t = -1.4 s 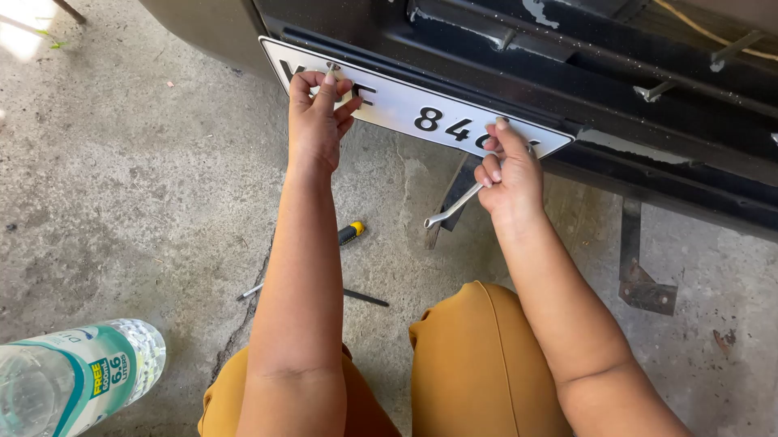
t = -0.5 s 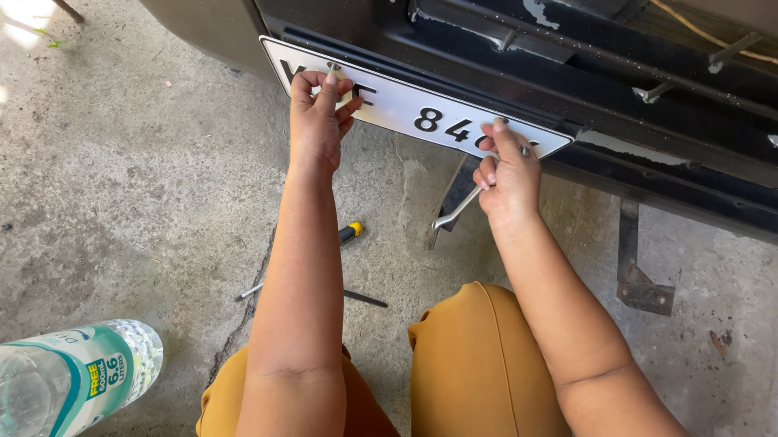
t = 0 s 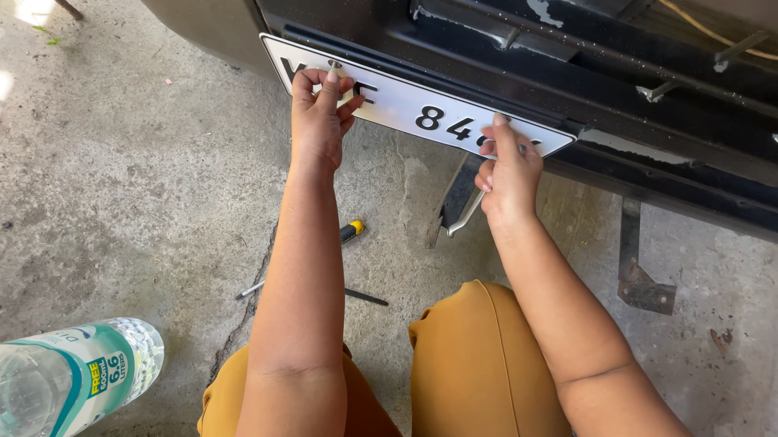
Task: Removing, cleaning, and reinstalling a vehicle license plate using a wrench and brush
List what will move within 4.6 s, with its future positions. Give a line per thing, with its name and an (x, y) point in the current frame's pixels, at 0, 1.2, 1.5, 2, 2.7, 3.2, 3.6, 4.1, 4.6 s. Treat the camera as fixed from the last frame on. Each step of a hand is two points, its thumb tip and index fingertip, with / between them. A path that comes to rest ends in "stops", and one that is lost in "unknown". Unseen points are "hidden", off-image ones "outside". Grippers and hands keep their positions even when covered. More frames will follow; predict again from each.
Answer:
right hand: (500, 116)/(486, 134) (491, 118)/(499, 135) (498, 119)/(498, 131) (495, 118)/(502, 140) (501, 118)/(489, 127) (493, 124)/(485, 130) (501, 121)/(482, 123) (489, 117)/(502, 143) (502, 119)/(484, 127)

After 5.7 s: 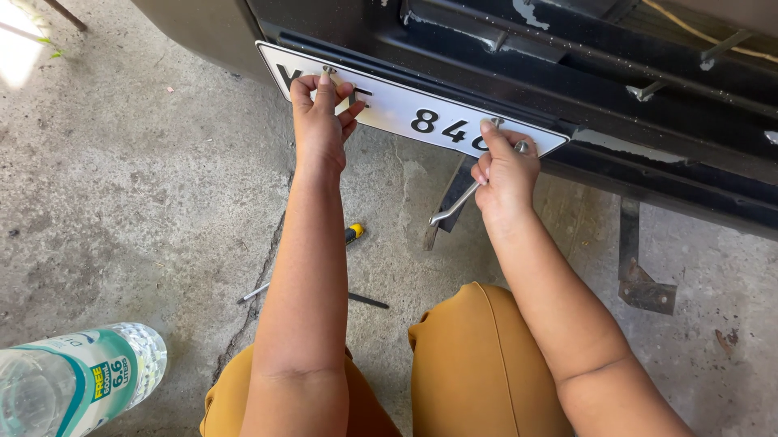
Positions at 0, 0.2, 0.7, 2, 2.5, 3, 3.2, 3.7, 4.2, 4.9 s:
silver wrench: (474, 187) (475, 193) (473, 196) (473, 201) (474, 201) (478, 200) (478, 200) (481, 202) (487, 204) (472, 202)
left hand: (322, 78)/(326, 88) (323, 78)/(327, 89) (322, 79)/(327, 88) (324, 77)/(320, 87) (335, 86)/(291, 45) (334, 86)/(283, 34) (333, 86)/(280, 41) (341, 77)/(305, 65) (335, 77)/(316, 64) (333, 86)/(281, 45)
right hand: (487, 122)/(508, 142) (491, 121)/(495, 137) (487, 129)/(488, 141) (479, 139)/(475, 145) (479, 140)/(473, 146) (479, 138)/(474, 146) (479, 138)/(474, 146) (477, 141)/(472, 145) (482, 142)/(478, 150) (477, 140)/(473, 143)

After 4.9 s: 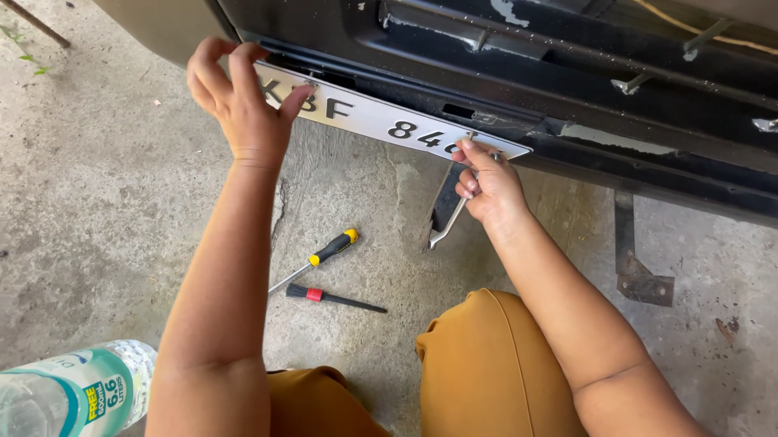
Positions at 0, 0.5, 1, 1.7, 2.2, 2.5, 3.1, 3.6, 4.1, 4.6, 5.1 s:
white license plate: (382, 119) (378, 117) (375, 119) (375, 117) (376, 118) (375, 119) (375, 117) (376, 120) (373, 122) (367, 131) (366, 132)
silver wrench: (462, 203) (459, 200) (459, 200) (461, 196) (462, 198) (460, 201) (461, 199) (466, 198) (465, 198) (462, 206) (481, 191)
left hand: (313, 93)/(259, 54) (309, 85)/(304, 87) (289, 84)/(303, 81) (289, 85)/(285, 133) (300, 77)/(288, 133) (300, 81)/(292, 132) (301, 81)/(289, 126) (305, 83)/(274, 126) (303, 74)/(260, 125) (307, 79)/(246, 144) (304, 82)/(248, 157)

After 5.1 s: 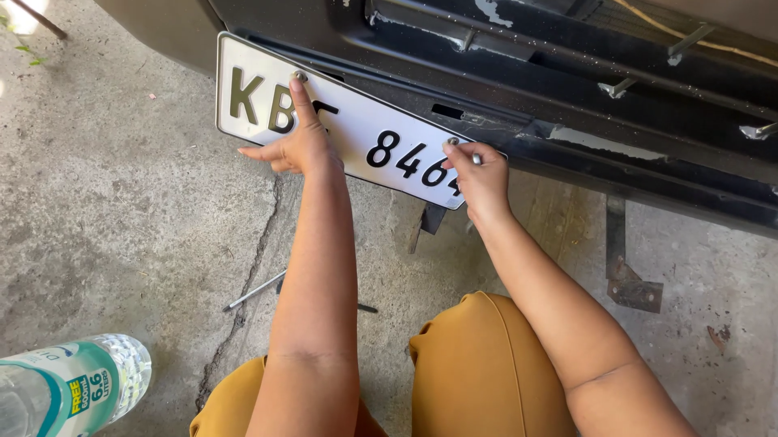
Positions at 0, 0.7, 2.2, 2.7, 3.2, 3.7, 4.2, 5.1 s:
white license plate: (359, 131) (365, 136) (317, 183) (301, 175) (302, 177) (195, 189) (173, 228) (249, 257)
silver wrench: (473, 194) (504, 183) (445, 245) (441, 220) (451, 229) (41, 372) outside (254, 298)
left hand: (295, 79)/(240, 153) (291, 87)/(258, 152) (201, 207)/(210, 158) (191, 169)/(217, 167) (184, 173)/(191, 167) (79, 188)/(182, 129) (78, 219)/(82, 222) (198, 267)/(187, 267)
right hand: (446, 144)/(450, 153) (458, 148)/(487, 148) (404, 219)/(443, 188) (401, 191)/(452, 168) (409, 193)/(448, 189) (306, 257)/(348, 273) (247, 289)/(267, 307) (296, 302)/(309, 310)

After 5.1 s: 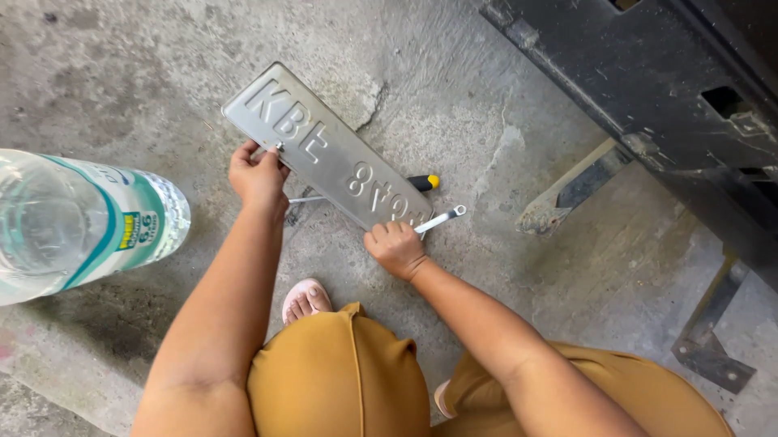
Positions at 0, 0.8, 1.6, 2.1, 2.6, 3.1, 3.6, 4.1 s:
white license plate: (336, 160) (322, 166) (272, 184) (272, 191) (293, 183) (294, 180) stops
silver wrench: (428, 226) hidden (405, 255) stops
black brush with red collar: (386, 241) (386, 241) (386, 241) (356, 220) (286, 107) (205, 188) (287, 127) (264, 165)
left hand: (275, 147)/(261, 141) (253, 153)/(244, 149) (195, 161)/(182, 158) (199, 164)/(189, 162) (233, 153)/(225, 146) (236, 147)/(229, 140) stops
right hand: (371, 229)/(380, 244) (443, 205)/(449, 191) (415, 243)/(418, 210) (396, 238)/(400, 235) (374, 127)/(349, 102) (395, 223)/(379, 202) (389, 152)/(364, 123) (400, 182)/(382, 167)

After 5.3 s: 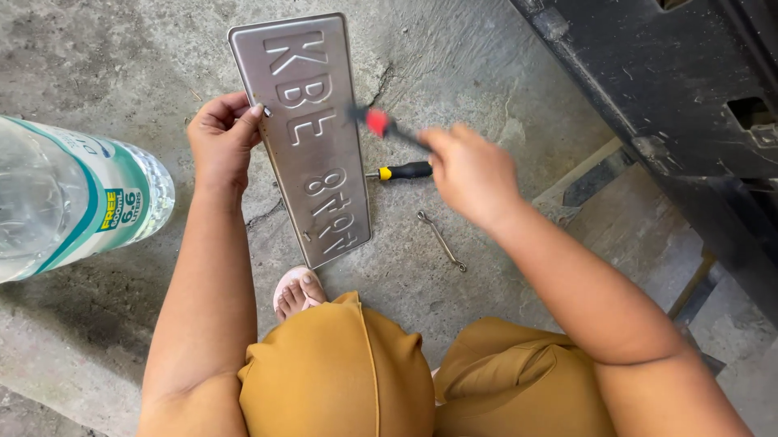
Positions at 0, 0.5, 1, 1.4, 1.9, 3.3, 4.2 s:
white license plate: (314, 152) (320, 154) (329, 157) (333, 158) (325, 154) (298, 170) (301, 169)
black brush with red collar: (404, 135) (338, 92) (331, 115) (341, 127) (372, 105) (351, 137) (376, 202)
left hand: (259, 104)/(253, 95) (269, 105)/(261, 95) (282, 106)/(274, 95) (292, 107)/(284, 95) (284, 105)/(277, 95) (284, 234)/(295, 218) (314, 239)/(310, 241)
right hand: (437, 161)/(422, 144) (382, 132)/(357, 105) (375, 152)/(352, 125) (377, 164)/(363, 137) (397, 145)/(389, 116) (384, 180)/(366, 149) (375, 185)/(371, 180)

